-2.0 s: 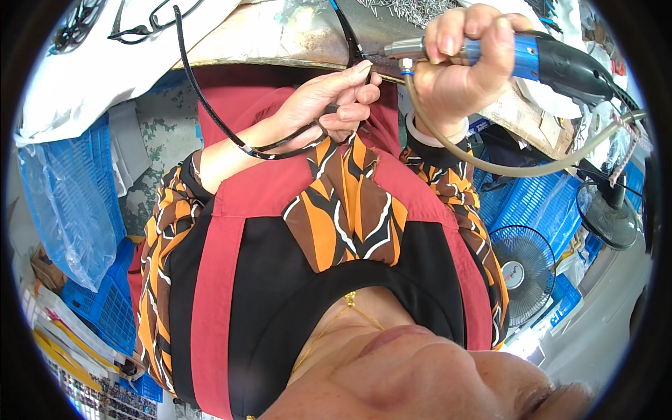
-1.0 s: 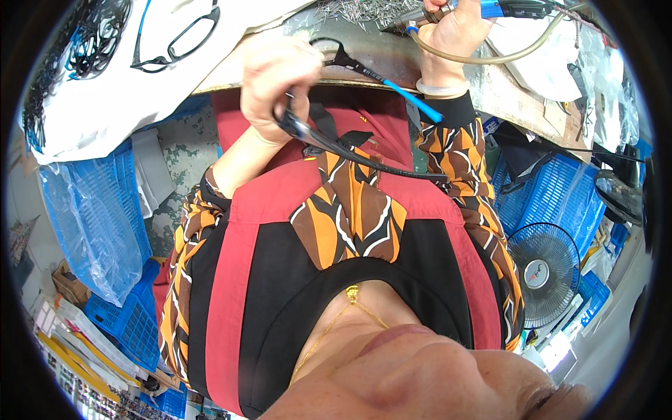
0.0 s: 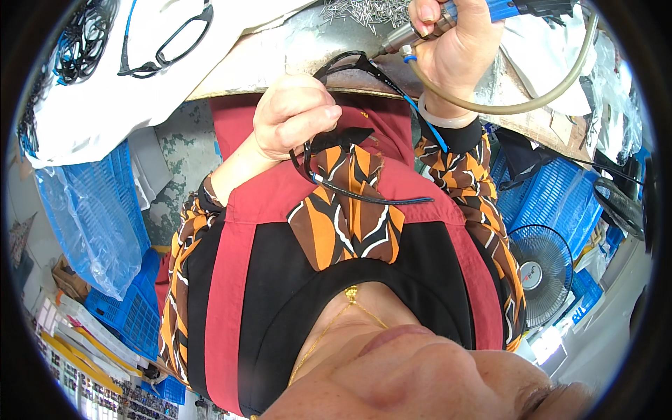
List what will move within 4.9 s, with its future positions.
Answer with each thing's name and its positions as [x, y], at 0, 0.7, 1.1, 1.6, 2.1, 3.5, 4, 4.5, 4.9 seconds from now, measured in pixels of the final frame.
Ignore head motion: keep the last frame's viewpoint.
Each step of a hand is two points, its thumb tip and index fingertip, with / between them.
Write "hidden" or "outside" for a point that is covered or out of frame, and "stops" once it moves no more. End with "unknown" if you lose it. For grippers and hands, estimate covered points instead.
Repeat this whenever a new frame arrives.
blue and black electric screwdriver: [494, 8] [549, 51] [552, 29] [571, 64] stops
black eyeglass frame with blue temples: [311, 113] [261, 131] [144, 173] [136, 45] hidden [138, 83] stops
black eyeglass frame: hidden hidden hidden hidden hidden hidden hidden [247, 99] [266, 74]
left hand: [339, 114]/[338, 113] [331, 164]/[295, 121] [191, 153]/[175, 152] [202, 35]/outside unknown
right hand: outside [540, 41]/[529, 22] outside outside unknown

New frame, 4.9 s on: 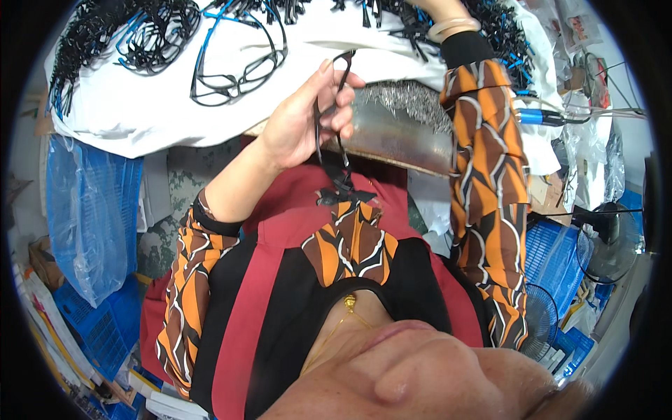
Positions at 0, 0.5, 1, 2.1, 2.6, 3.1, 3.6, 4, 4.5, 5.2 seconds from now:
black eyeglass frame: [332, 115] [364, 127] [363, 151] [355, 178] [361, 180] [361, 179] [362, 178] [363, 181] [344, 160] [341, 158]
black and blue temple arm: hidden hidden [429, 112] [430, 242] [412, 209] [414, 211] [409, 200] [410, 217] [383, 172] [243, 150]
black and blue temple arm: hidden hidden [449, 113] [441, 127] [432, 126] [429, 120] [401, 127] [411, 118] hidden hidden
left hand: [323, 58]/[361, 83] [374, 121]/[364, 97] [376, 165]/[353, 147] [344, 98]/[399, 145] [368, 134]/[392, 170] [370, 133]/[391, 173] [369, 133]/[393, 171] [372, 134]/[393, 174] [348, 104]/[383, 128] [355, 103]/[372, 113]
right hand: outside [478, 47]/[488, 35] [416, 101]/[423, 94] [431, 109]/[427, 109] [394, 119]/[397, 117] [395, 116]/[396, 119] [395, 112]/[402, 104] [393, 113]/[398, 109] [409, 112]/[419, 94] [517, 114]/[526, 109]

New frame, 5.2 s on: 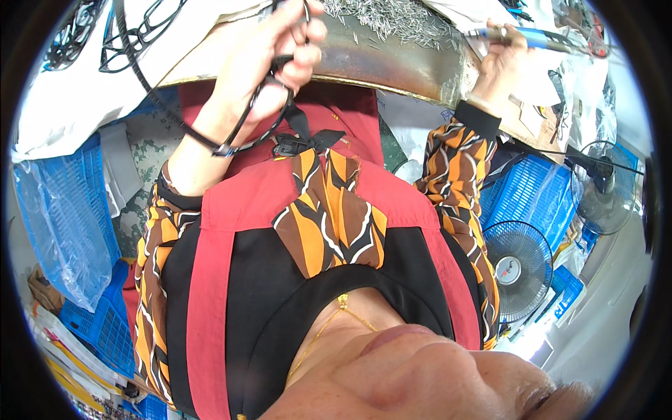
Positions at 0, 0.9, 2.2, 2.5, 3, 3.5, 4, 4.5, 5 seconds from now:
blue and black electric screwdriver: [531, 39] [492, 27] [502, 49] [491, 40] [504, 51] [468, 48] [475, 28] [474, 20] [472, 8]
black eyeglass frame: [275, 71] [314, 122] [315, 120] [315, 119] [315, 112] [314, 116] [283, 56] [285, 100] [287, 100]
black and blue temple arm: [152, 92] [228, 89] [232, 89] [227, 85] [219, 80] [211, 84] [321, 110] [347, 180] [343, 175]
black and blue temple arm: hidden [335, 22] [333, 21] [330, 20] [325, 23] [323, 26] [384, 126] [372, 94] [367, 91]
left hand: [285, 2]/[311, 12] [347, 76]/[361, 99] [345, 77]/[360, 98] [346, 75]/[362, 96] [344, 71]/[362, 93] [344, 67]/[363, 94] [247, 21]/[266, 12] [317, 112]/[322, 98] [318, 115]/[317, 105]
right hand: [511, 24]/[521, 23] outside [487, 8]/[493, 2] [477, 1]/outside [492, 33]/[496, 23] [433, 14]/outside outside outside outside

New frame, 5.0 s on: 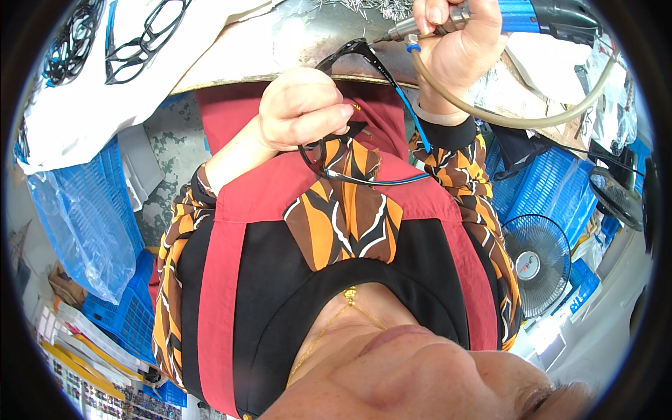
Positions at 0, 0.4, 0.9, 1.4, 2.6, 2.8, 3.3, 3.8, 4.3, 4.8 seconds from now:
blue and black electric screwdriver: [517, 15] [497, 3] [463, 19] [545, 32] stops
black eyeglass frame: [318, 105] [317, 102] [283, 86] [128, 122] hidden hidden hidden [109, 57] stops
black and blue temple arm: [378, 183] [383, 171] [376, 150] [65, 114] hidden hidden hidden hidden hidden hidden
black and blue temple arm: [402, 94] [400, 96] [385, 86] [162, 42] hidden hidden hidden hidden hidden hidden
black eyeglass frame: hidden hidden hidden hidden hidden hidden outside [259, 27] [298, 83] [305, 86]
black and blue temple arm: hidden hidden hidden hidden hidden hidden hidden [365, 110] [450, 20] [390, 17]
black and blue temple arm: hidden hidden hidden hidden hidden hidden hidden [422, 118] [449, 27] [423, 27]
left hand: [351, 118]/[351, 110] [348, 117]/[347, 114] [326, 126]/[311, 52] [184, 102]/[163, 99] unknown
right hand: outside outside [437, 15]/outside [526, 7]/[563, 22] unknown

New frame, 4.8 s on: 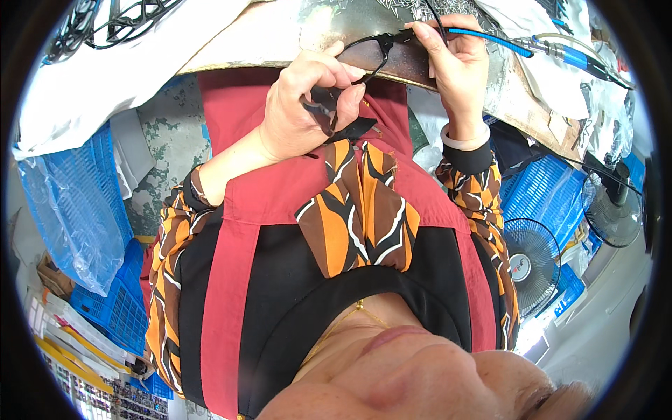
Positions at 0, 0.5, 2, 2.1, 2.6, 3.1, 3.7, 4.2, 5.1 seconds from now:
blue and black electric screwdriver: [575, 58] [575, 58] [575, 58] [575, 58] [575, 58] [569, 56] [538, 24] [551, 76] [553, 57]
black eyeglass frame: [346, 76] [342, 78] [340, 108] [338, 102] [294, 7] [299, 69] [341, 123] [347, 119] [342, 121]
black and blue temple arm: [436, 18] hidden [341, 91] [363, 80] [261, 92] [132, 138] [207, 92] [205, 87] [219, 118]
black and blue temple arm: [467, 33] [453, 24] [395, 27] [405, 23] [445, 12] [409, 7] [370, 5] [359, 7] [365, 6]
left hand: [354, 89]/[328, 78] [333, 73]/[309, 87] [344, 39]/[390, 85] [342, 35]/[393, 83] outside outside [385, 73]/[400, 100] [384, 66]/[405, 97] [383, 65]/[403, 97]
right hand: [419, 1]/outside [406, 2]/[407, 1] [395, 13]/[396, 3] [397, 14]/[397, 3] [547, 28]/[580, 28] [565, 43]/[555, 38] outside [543, 58]/[549, 40] [538, 12]/[508, 7]

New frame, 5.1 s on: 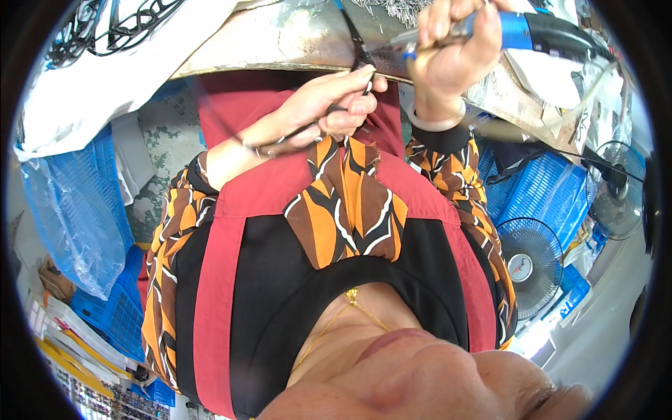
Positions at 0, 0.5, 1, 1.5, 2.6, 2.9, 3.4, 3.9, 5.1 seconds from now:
blue and black electric screwdriver: [513, 30] [506, 18] [509, 10] [479, 6] [557, 43] stops
black eyeglass frame: [326, 113] [310, 90] [310, 98] [310, 97] [156, 103] [149, 79] [146, 20] hidden [91, 92]
black and blue temple arm: [215, 113] [374, 188] [374, 191] [376, 187] [67, 89] [63, 79] hidden hidden hidden
black and blue temple arm: [341, 8] [413, 89] [412, 93] [358, 102] [208, 26] [184, 9] hidden hidden hidden
left hand: [360, 61]/[381, 88] [336, 85]/[343, 73] [343, 99]/[344, 89] [340, 108]/[334, 91] [196, 94]/[178, 94] [189, 56]/[176, 47] [177, 18]/outside unknown
right hand: outside outside outside outside outside outside outside outside [446, 36]/[436, 7]

